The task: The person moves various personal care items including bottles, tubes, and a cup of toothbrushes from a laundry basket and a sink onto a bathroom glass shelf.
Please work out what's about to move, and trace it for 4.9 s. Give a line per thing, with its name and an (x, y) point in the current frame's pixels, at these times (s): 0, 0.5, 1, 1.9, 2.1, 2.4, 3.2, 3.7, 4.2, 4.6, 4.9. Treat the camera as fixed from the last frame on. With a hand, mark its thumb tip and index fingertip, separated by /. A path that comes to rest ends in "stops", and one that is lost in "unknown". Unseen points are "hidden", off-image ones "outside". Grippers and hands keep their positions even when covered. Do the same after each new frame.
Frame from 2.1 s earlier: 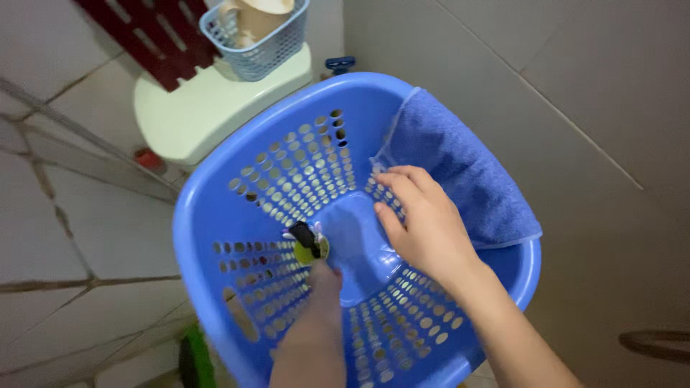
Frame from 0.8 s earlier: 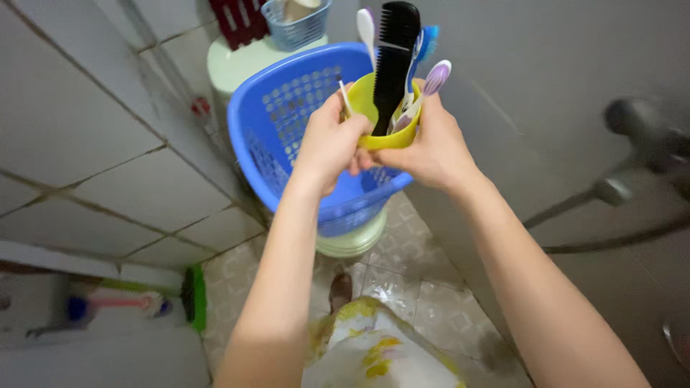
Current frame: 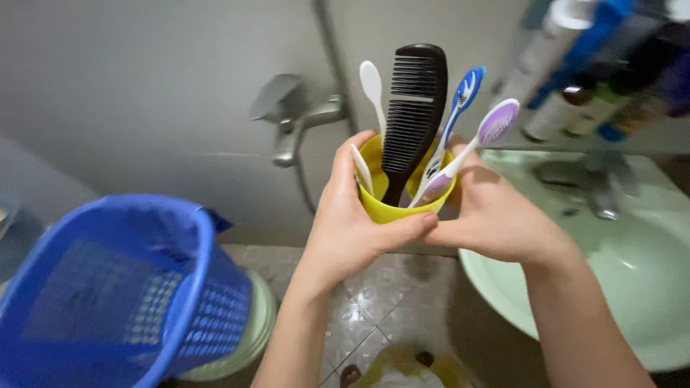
yellow cup with toothbrushes and comb: (404, 183) outside outside outside outside outside outside outside outside outside outside
white toothbrush with purple bristles: (377, 103) (377, 103) (377, 103) (377, 103) (377, 103) (377, 103) outside outside outside outside outside
left hand: (430, 219)/(379, 133) outside outside outside outside outside outside outside outside outside outside
right hand: (413, 236)/(411, 149) outside outside outside outside outside outside outside outside outside outside

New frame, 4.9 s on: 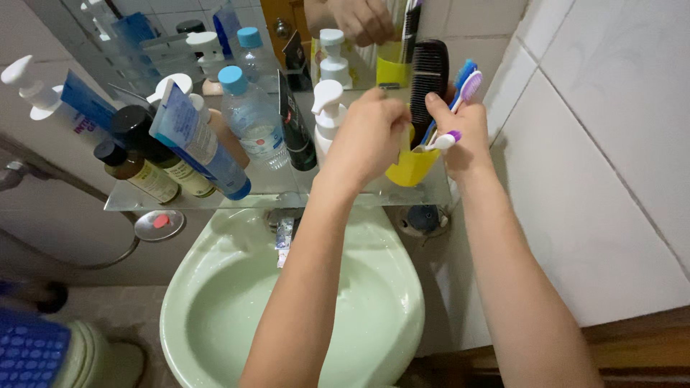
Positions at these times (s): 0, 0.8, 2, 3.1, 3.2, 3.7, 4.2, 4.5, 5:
yellow cup with toothbrushes and comb: (411, 161) (426, 152) (397, 123) (398, 132) stops
white toothbrush with purple bristles: (437, 144) (436, 122) (414, 123) stops
small brown bottle with black cap: (140, 174) (140, 174) (140, 174) (140, 174) (140, 174) (140, 174) (129, 170) (145, 173) (140, 202)
left hand: (400, 122)/(406, 118) (430, 130)/(429, 121) (406, 148)/(363, 116) (309, 207)/(275, 181) (256, 224)/(224, 203) (116, 235)/(98, 222) (149, 188)/(110, 180) (165, 182)/(125, 171) (158, 212)/(121, 193)
right hand: (430, 95)/(427, 92) (431, 94)/(428, 93) (391, 148)/(430, 97) (359, 185)/(367, 159) (288, 192)/(295, 173) (183, 157)/(201, 122) (188, 160)/(205, 139) (197, 188)/(228, 150) (138, 229)/(171, 197)

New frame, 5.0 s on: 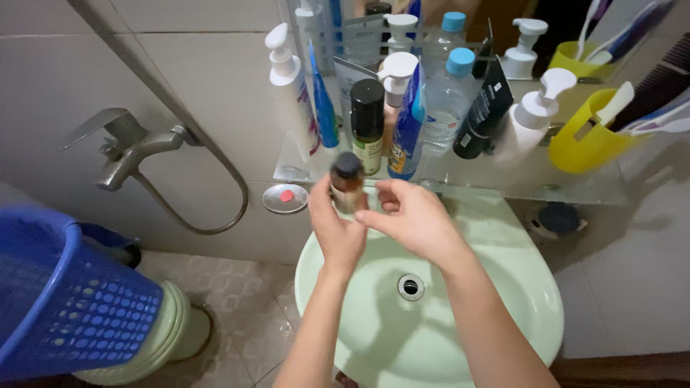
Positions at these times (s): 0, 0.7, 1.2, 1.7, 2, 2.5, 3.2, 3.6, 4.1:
small brown bottle with black cap: (348, 186) (455, 187) (507, 193) (491, 176) (475, 158) (487, 153) (479, 151) stops
white foam pump bottle: (526, 124) (526, 124) (526, 124) (526, 124) (526, 124) (526, 124) (534, 119) (543, 146) (658, 251)
left hand: (363, 199)/(334, 175) (407, 222)/(399, 191) (417, 164)/(418, 152) (452, 138)/(427, 85) (433, 131)/(418, 101) (493, 184)/(482, 146) (482, 196)/(466, 176) (503, 211)/(492, 188) (682, 304)/(680, 220)
right hand: (362, 218)/(378, 185) (439, 199)/(454, 182) (489, 203)/(500, 186) (470, 187)/(484, 170) (454, 168)/(475, 150) (475, 182)/(499, 150) (503, 144)/(565, 116) (514, 167)/(576, 140) outside/(682, 245)

